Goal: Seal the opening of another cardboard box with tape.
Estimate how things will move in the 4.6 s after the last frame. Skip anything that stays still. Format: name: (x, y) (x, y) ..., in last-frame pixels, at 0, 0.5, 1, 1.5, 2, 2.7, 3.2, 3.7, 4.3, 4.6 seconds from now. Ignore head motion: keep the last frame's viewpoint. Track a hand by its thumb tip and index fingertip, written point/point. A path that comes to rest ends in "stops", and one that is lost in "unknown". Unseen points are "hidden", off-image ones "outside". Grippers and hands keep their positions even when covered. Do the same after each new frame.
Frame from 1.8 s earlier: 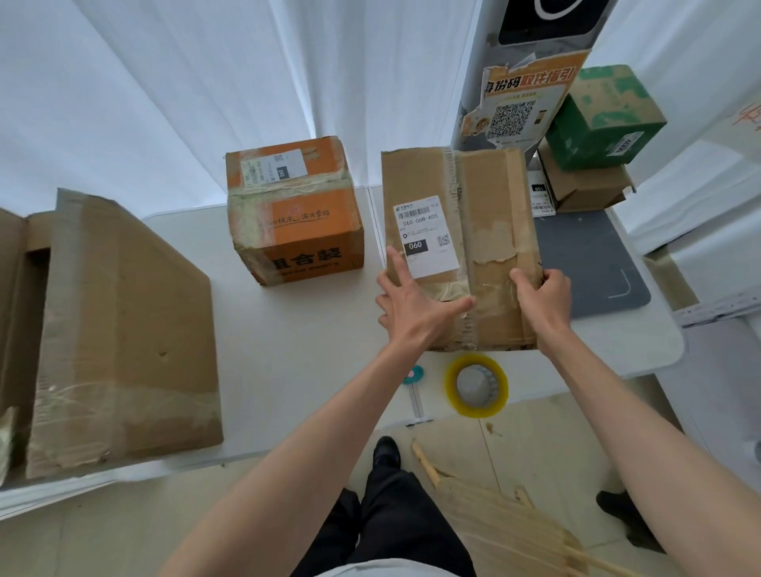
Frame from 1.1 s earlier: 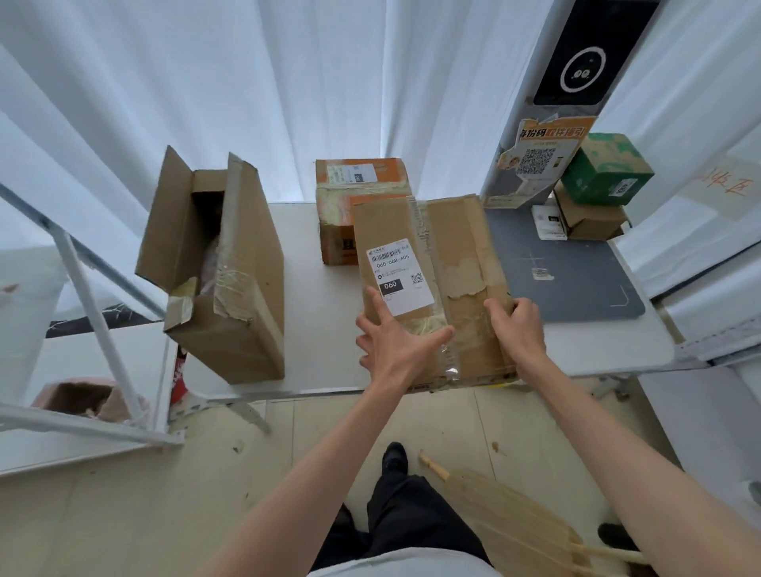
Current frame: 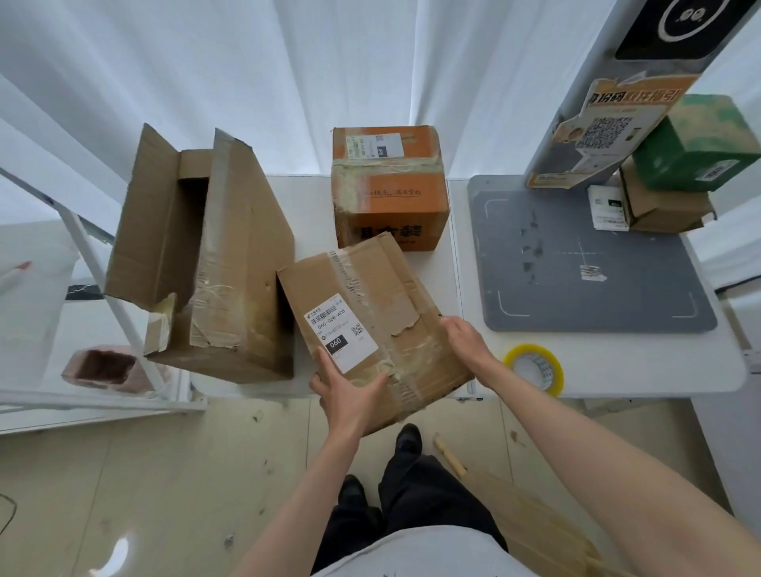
closed brown cardboard box with white label: (373, 331) (374, 332) (375, 332) (380, 323) (397, 312) (388, 305) stops
small teal box cutter: hidden (465, 351) (486, 325) (500, 293) (499, 341) (467, 302) (464, 291) (487, 313) (505, 318) (502, 313)
left hand: (392, 371)/(317, 346) (361, 381)/(303, 361) (364, 392)/(337, 388) (394, 386)/(371, 402) (387, 321)/(384, 330) (356, 324)/(291, 295) (361, 324)/(300, 297) (434, 343)/(428, 283) (434, 347)/(437, 289) (435, 347)/(436, 289)
right hand: (443, 319)/(437, 323) (468, 352)/(467, 347) (475, 328)/(481, 332) (491, 292)/(489, 293) (488, 336)/(488, 334) (458, 300)/(462, 299) (454, 291)/(461, 290) (482, 324)/(495, 316) (516, 325)/(508, 317) (506, 313)/(507, 302)

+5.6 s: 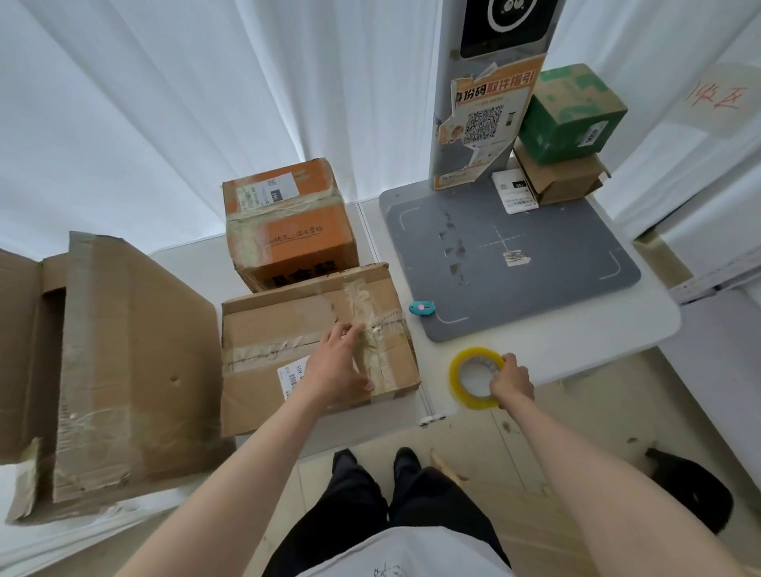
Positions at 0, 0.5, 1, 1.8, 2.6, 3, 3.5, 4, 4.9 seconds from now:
yellow tape roll: (478, 378) (452, 320) (350, 304) (357, 336) (346, 352) (364, 342) (375, 300) (391, 333) (365, 317)
left hand: (371, 383)/(361, 321) (395, 319)/(389, 286) (332, 222)/(349, 206) (329, 213)/(369, 206) (309, 242)/(329, 237) (308, 254)/(318, 251) (302, 214)/(312, 234) (313, 252)/(333, 256) (266, 234)/(324, 227)
right hand: (502, 378)/(506, 361) (464, 334)/(473, 314) (390, 280)/(393, 243) (392, 270)/(366, 232) (379, 278)/(350, 245) (370, 266)/(336, 248) (375, 248)/(342, 227) (381, 275)/(335, 258) (364, 261)/(325, 239)

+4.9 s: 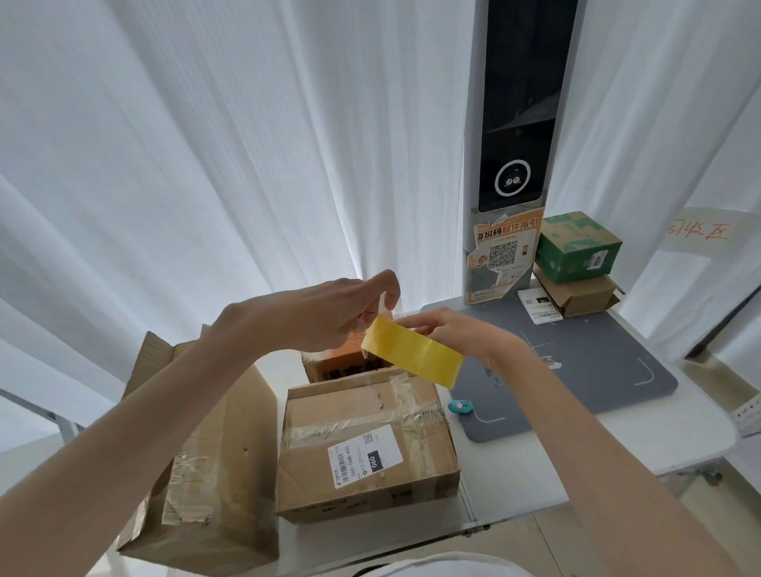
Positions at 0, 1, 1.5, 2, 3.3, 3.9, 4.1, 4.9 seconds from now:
yellow tape roll: (413, 351) (417, 357) (420, 361) (406, 372) (392, 413) (394, 380) (396, 379) (388, 395)
left hand: (351, 315)/(388, 308) (379, 326)/(385, 313) (370, 321)/(371, 331) (361, 343)/(362, 329) (363, 329)/(382, 310) (386, 334)/(400, 318) (393, 317)/(405, 297) (366, 339)/(380, 319)
right hand: (410, 340)/(384, 324) (416, 350)/(408, 337) (421, 353)/(405, 346) (405, 366)/(387, 355) (398, 422)/(390, 415) (415, 389)/(429, 384) (419, 382)/(432, 383) (383, 409)/(384, 404)

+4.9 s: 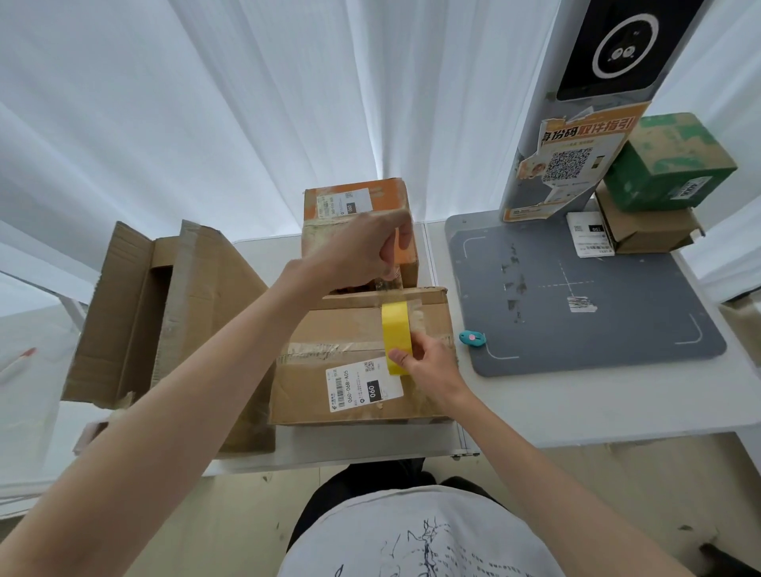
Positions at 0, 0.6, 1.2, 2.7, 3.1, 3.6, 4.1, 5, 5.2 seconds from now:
yellow tape roll: (397, 338) (391, 336) (394, 320) (392, 323) (391, 324) (391, 318) (393, 319) (399, 324) (399, 324)
small teal box cutter: (472, 339) (472, 339) hidden (422, 299) (423, 288) (402, 287) (405, 288) (387, 290) (387, 291)
left hand: (378, 271)/(400, 251) (372, 265)/(393, 253) (382, 255)/(403, 250) (386, 254)/(397, 243) (382, 254)/(395, 242) (378, 241)/(389, 234) (387, 306)/(372, 242) (399, 309)/(369, 248) (398, 311)/(369, 248)
right hand: (390, 348)/(391, 340) (382, 340)/(387, 336) (461, 307)/(456, 316) (425, 301)/(421, 289) (422, 292)/(420, 281) (401, 294)/(401, 286) (406, 293)/(406, 286) (393, 295)/(390, 287) (397, 296)/(391, 290)

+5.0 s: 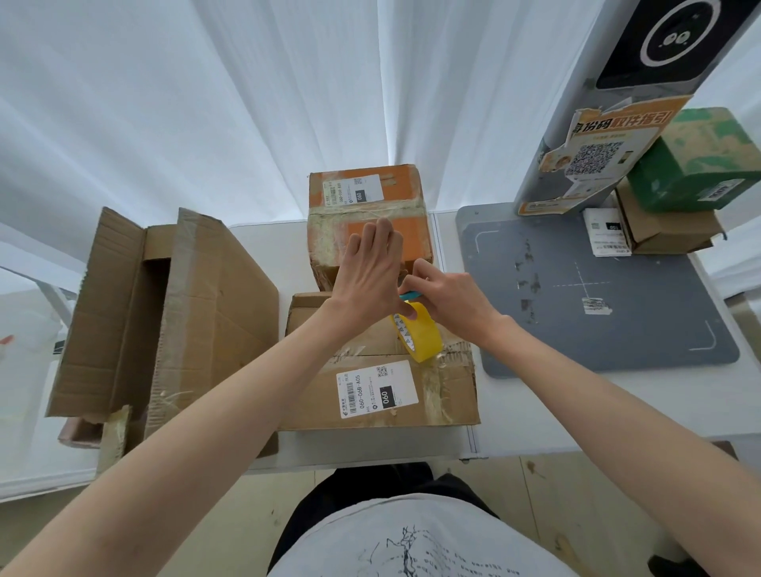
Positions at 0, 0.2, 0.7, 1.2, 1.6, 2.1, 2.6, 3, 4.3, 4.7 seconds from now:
yellow tape roll: (419, 331) (420, 331) (417, 327) (420, 324) (422, 322) (422, 323) (418, 326) (415, 330) (496, 345) (482, 328)
small teal box cutter: (410, 296) (410, 297) (425, 293) (488, 333) (484, 374) (485, 385) stops
left hand: (419, 314)/(389, 247) (418, 316)/(388, 247) (418, 320)/(390, 250) (420, 320)/(391, 251) (422, 322)/(391, 251) (423, 325)/(391, 253) (421, 321)/(389, 254) (413, 295)/(385, 256) (507, 328)/(479, 353) (469, 288)/(464, 310)
right hand: (412, 299)/(410, 290) (416, 300)/(410, 293) (437, 298)/(428, 292) (486, 336)/(491, 328) (487, 374)/(492, 366) (465, 310)/(465, 315) (406, 300)/(400, 292) (402, 295)/(403, 295) (492, 311)/(493, 307) (475, 310)/(481, 308)

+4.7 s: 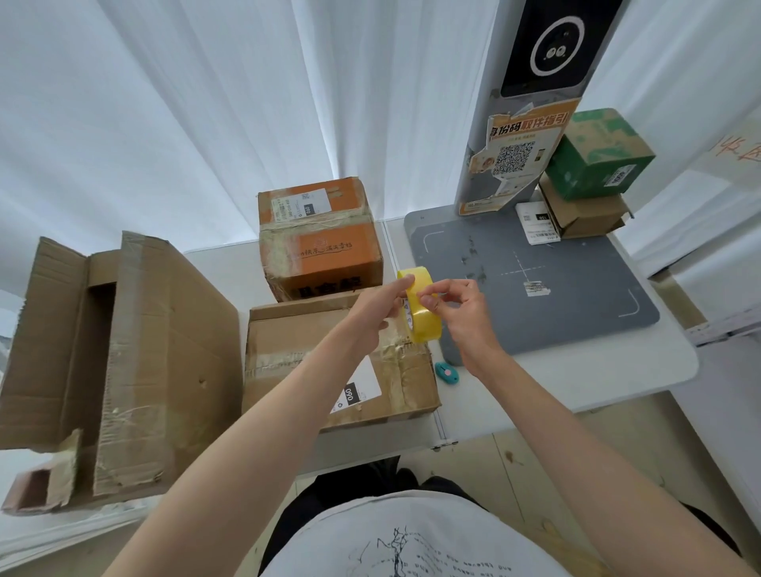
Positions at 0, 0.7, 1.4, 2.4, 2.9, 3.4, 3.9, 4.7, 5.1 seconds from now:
yellow tape roll: (420, 305) (404, 277) (398, 276) (460, 306) (502, 359) stops
strip of clear tape: hidden hidden hidden hidden (410, 285) (396, 291) (369, 296) (397, 332) (399, 368)
left hand: (412, 277)/(411, 298) (403, 250)/(400, 262) (399, 254)/(401, 266) (437, 263)/(442, 293) (402, 269)/(418, 274) (394, 272)/(402, 264) (386, 286)/(368, 242) (385, 305)/(397, 286) (391, 338)/(402, 322)
right hand: (418, 294)/(423, 292) (415, 283)/(414, 284) (413, 281)/(438, 268) (450, 327)/(457, 316) (481, 366)/(481, 368) (432, 294)/(426, 304) (372, 272)/(366, 276) (404, 356)/(420, 351) (406, 386)/(430, 381)

